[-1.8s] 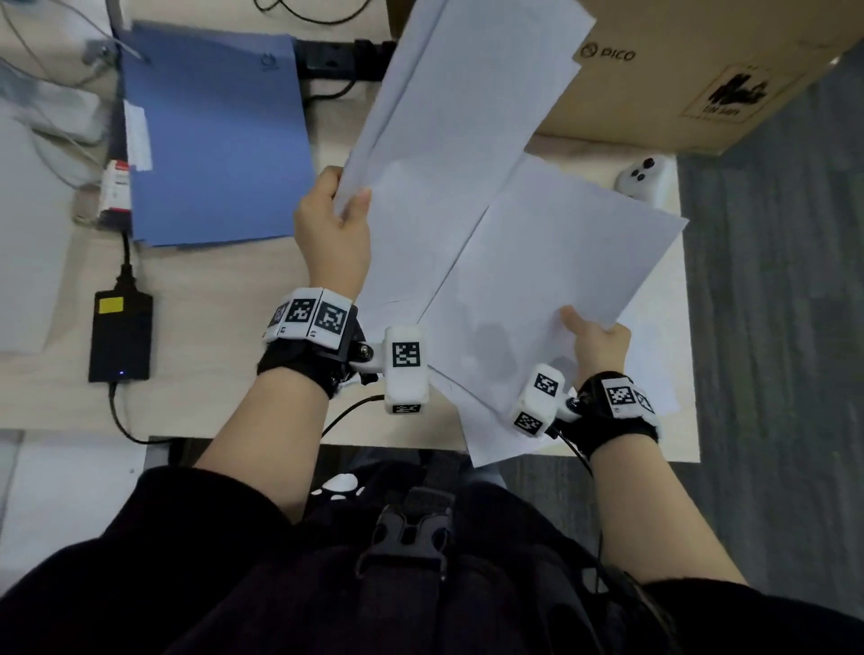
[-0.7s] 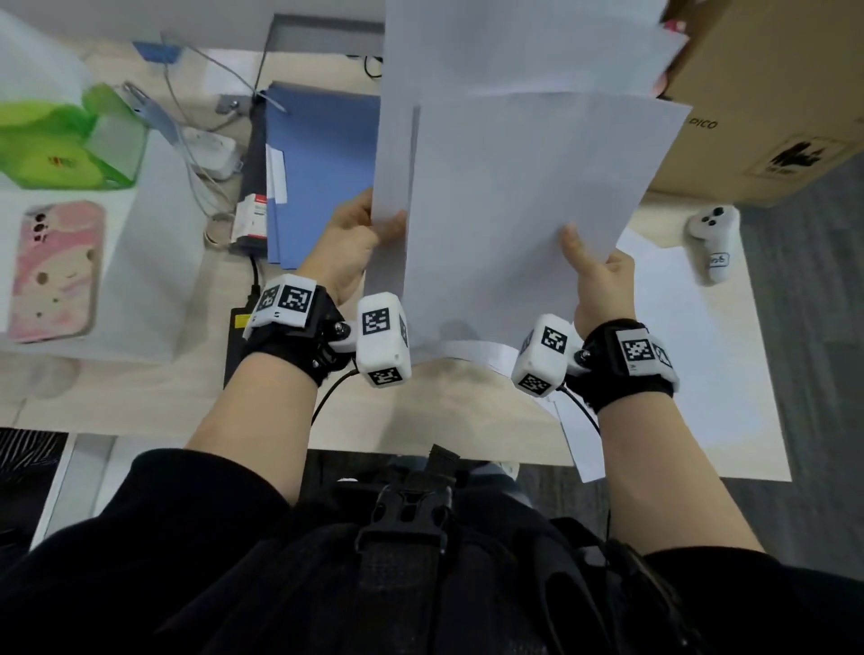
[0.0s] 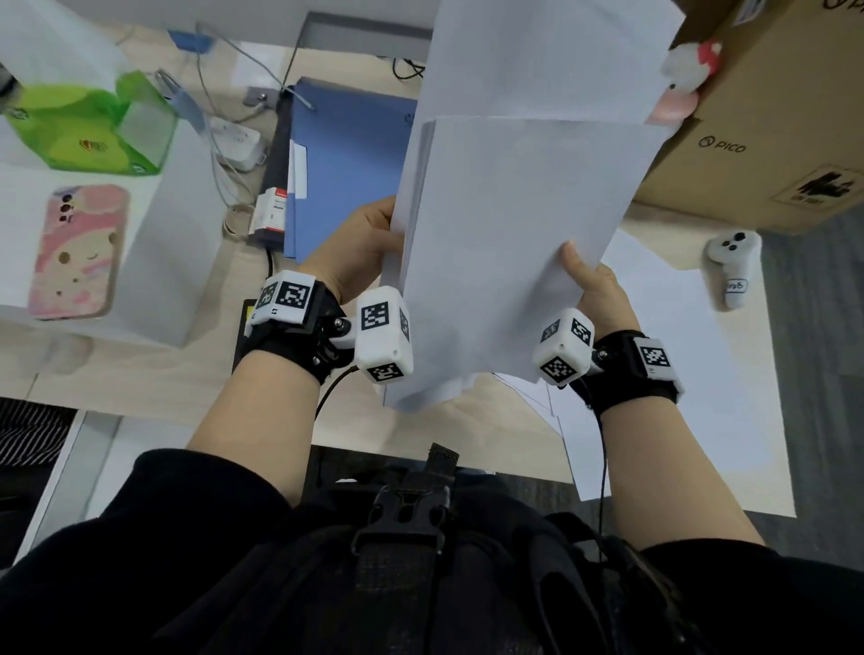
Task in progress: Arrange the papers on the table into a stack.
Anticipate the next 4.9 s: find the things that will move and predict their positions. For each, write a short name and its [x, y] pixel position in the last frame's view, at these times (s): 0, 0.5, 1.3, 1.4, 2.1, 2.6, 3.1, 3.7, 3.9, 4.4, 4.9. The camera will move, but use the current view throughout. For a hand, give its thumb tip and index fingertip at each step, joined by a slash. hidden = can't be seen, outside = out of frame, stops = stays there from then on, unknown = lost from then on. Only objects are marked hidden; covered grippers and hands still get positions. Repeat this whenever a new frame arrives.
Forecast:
stack of white papers: [513, 236] [516, 177] [511, 167] [512, 174] [510, 147] [488, 172] [474, 185] [470, 190] [455, 217] [456, 217] [450, 249]
left hand: [423, 250]/[444, 225] [401, 191]/[410, 173] [414, 211]/[409, 194] [412, 213]/[409, 197] [407, 163]/[402, 144] [416, 181]/[409, 170] [404, 189]/[393, 167] [402, 193]/[380, 175] [404, 193]/[379, 177] [401, 224]/[380, 203] [395, 258]/[386, 229]
right hand: [560, 242]/[538, 244] [569, 206]/[566, 207] [545, 235]/[572, 236] [543, 237]/[556, 231] [541, 201]/[547, 185] [518, 216]/[537, 186] [513, 224]/[526, 202] [511, 233]/[520, 214] [495, 245]/[511, 216] [495, 257]/[502, 234] [485, 267]/[495, 242]

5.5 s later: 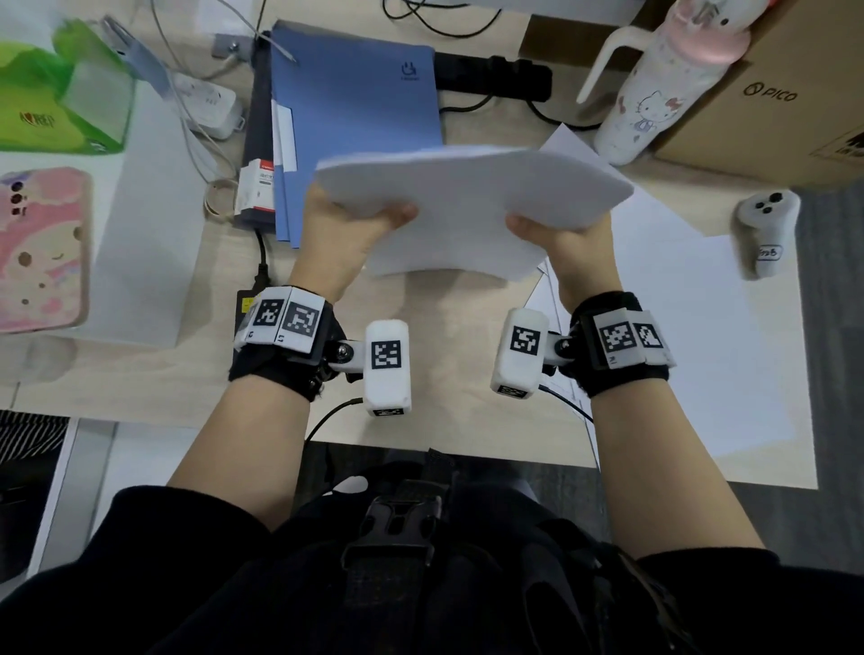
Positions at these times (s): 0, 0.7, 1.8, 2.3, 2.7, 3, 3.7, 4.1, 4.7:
stack of white papers: [463, 209] [503, 196] [672, 354] [686, 354] [667, 360] [655, 360] [665, 343] [672, 332] [675, 320]
left hand: [414, 210]/[390, 176] [440, 205]/[433, 182] [583, 299]/[570, 285] [574, 295]/[567, 294] unknown
right hand: [507, 227]/[525, 193] [538, 233]/[555, 210] [702, 367]/[710, 369] [710, 374]/[722, 376] [704, 381]/[694, 393] [695, 382]/[692, 393] unknown

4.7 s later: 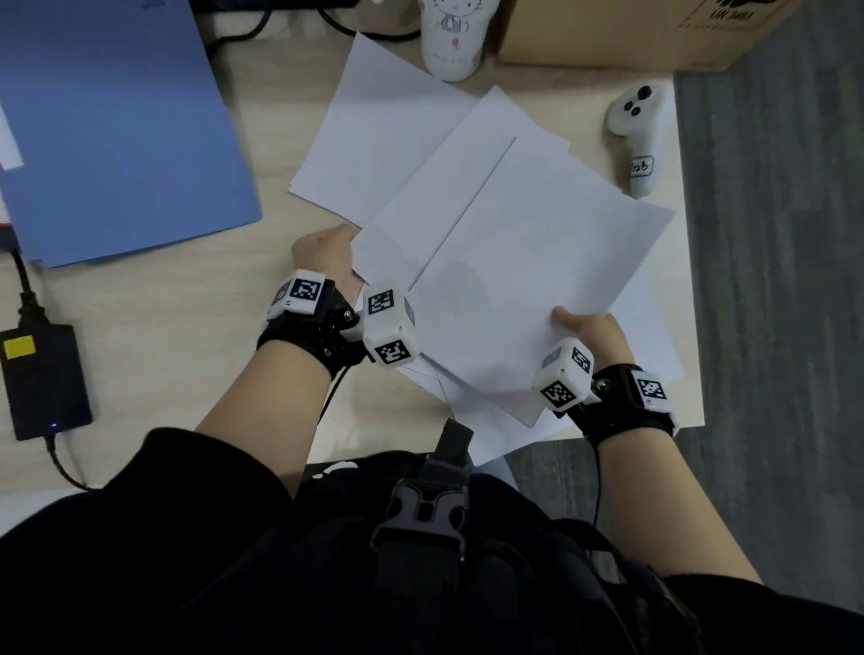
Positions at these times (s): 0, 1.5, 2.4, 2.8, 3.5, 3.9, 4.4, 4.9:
stack of white papers: [533, 270] [473, 285] [411, 259] [379, 196] [191, 192] [107, 216] [85, 239] [37, 263]
left hand: [360, 242]/[357, 247] [330, 228]/[340, 242] [352, 257]/[340, 233] [301, 234]/[279, 191] [96, 261]/[83, 228] [29, 246]/outside outside outside
right hand: [552, 313]/[553, 308] [520, 314]/[519, 301] [463, 286]/[462, 276] [441, 235]/[483, 203] [272, 232]/[281, 200] [184, 230]/[193, 211] [167, 265]/[164, 221] [21, 159]/[184, 188]

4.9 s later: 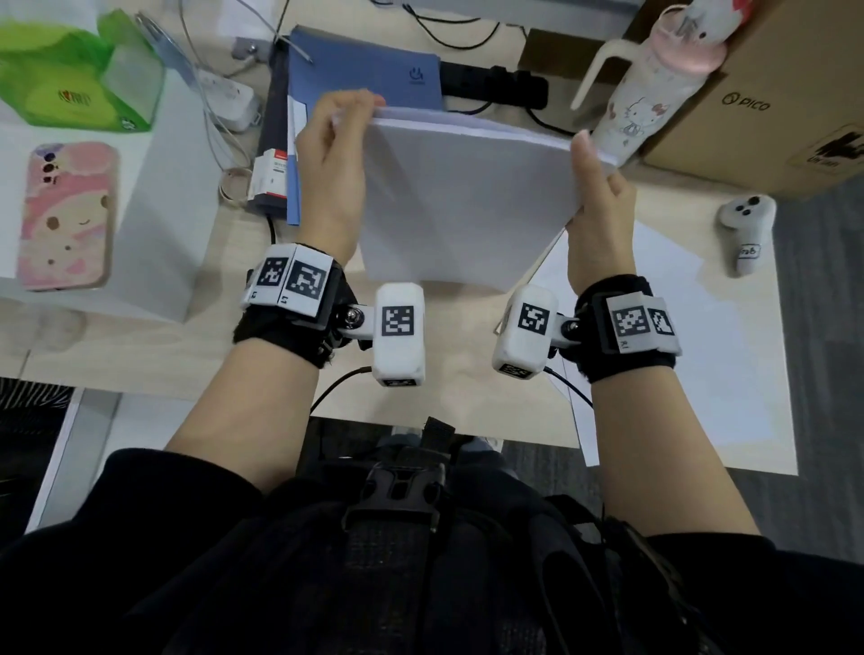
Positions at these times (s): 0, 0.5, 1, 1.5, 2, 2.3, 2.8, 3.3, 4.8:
stack of white papers: [466, 196] [459, 207] [465, 222] [510, 234] [627, 340] [698, 407] [713, 417] [711, 392] [678, 336]
left hand: [363, 101]/[384, 112] [415, 180]/[398, 151] [409, 215]/[406, 190] [454, 223]/[452, 216] [583, 281]/[583, 273] [609, 331]/[610, 309] [629, 352]/[615, 318] [583, 313]/[569, 307] [611, 285]/[586, 273]
right hand: [555, 131]/[552, 174] [561, 129]/[552, 162] [511, 229]/[526, 200] [542, 254]/[546, 246] [647, 370]/[651, 370] [720, 436]/[727, 441] [733, 448]/[738, 446] [747, 419]/[747, 417] [700, 364]/[693, 360]

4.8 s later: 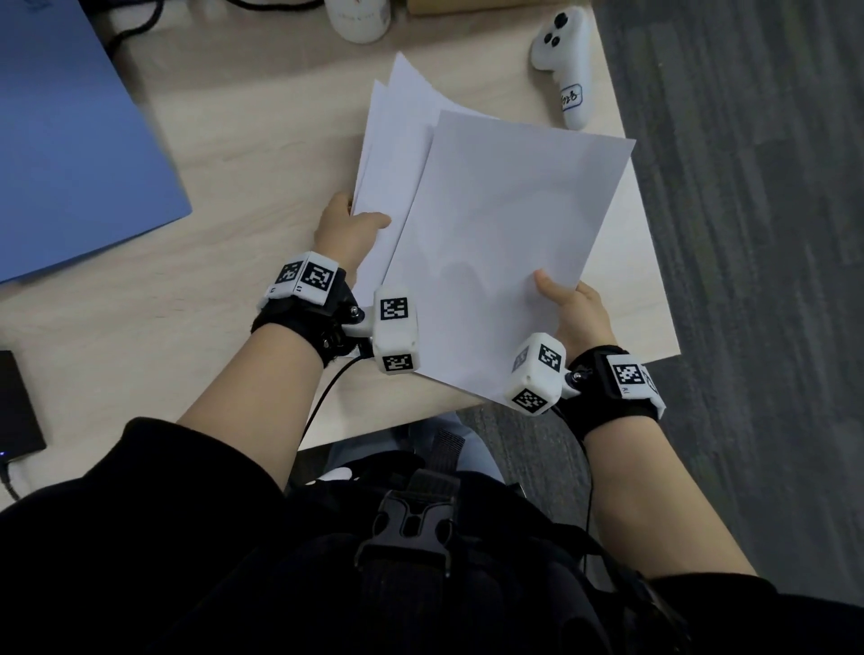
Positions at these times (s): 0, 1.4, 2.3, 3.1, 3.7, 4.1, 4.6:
stack of white papers: [497, 250] [299, 129] [54, 154] [33, 175] outside outside [16, 225]
left hand: [391, 216]/[369, 206] [172, 135]/[164, 133] [28, 244]/outside outside outside outside outside
right hand: [530, 277]/[527, 271] [398, 173]/[426, 127] [144, 212]/[145, 169] [143, 180]/[150, 143] [107, 157]/[100, 129] [35, 56]/[83, 140] [12, 63]/[60, 130]

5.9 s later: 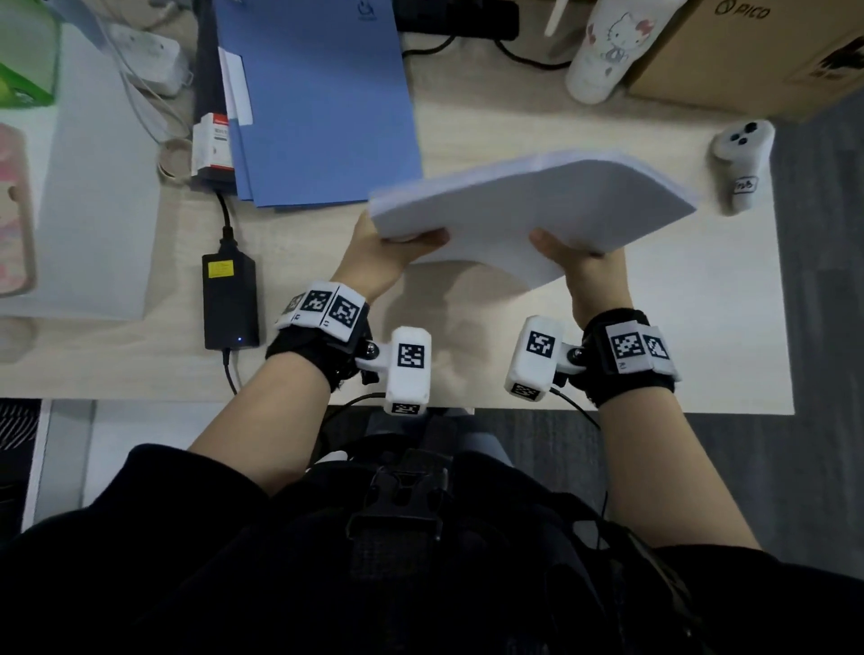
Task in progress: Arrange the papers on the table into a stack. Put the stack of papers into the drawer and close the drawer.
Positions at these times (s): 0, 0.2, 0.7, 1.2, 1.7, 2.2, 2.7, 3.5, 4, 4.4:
stack of white papers: [513, 216] [494, 204] [439, 365] [344, 439] [336, 499] [305, 537] [207, 575] [149, 500] [155, 461] [175, 455]
left hand: [445, 235]/[435, 209] [443, 235]/[431, 224] [380, 353]/[377, 344] [274, 429]/[278, 416] [238, 503]/[252, 488] [210, 551]/[202, 571] [107, 571]/[90, 590] [65, 510]/[55, 530] [83, 457]/[85, 471] [111, 447]/[125, 436]
right hand: [527, 238]/[550, 207] [523, 245]/[535, 231] [465, 353]/[480, 331] [385, 434]/[392, 413] [372, 490]/[387, 462] [349, 515]/[366, 491] [258, 557]/[286, 536] [218, 511]/[221, 486] [214, 468]/[211, 472] [213, 480]/[227, 481]

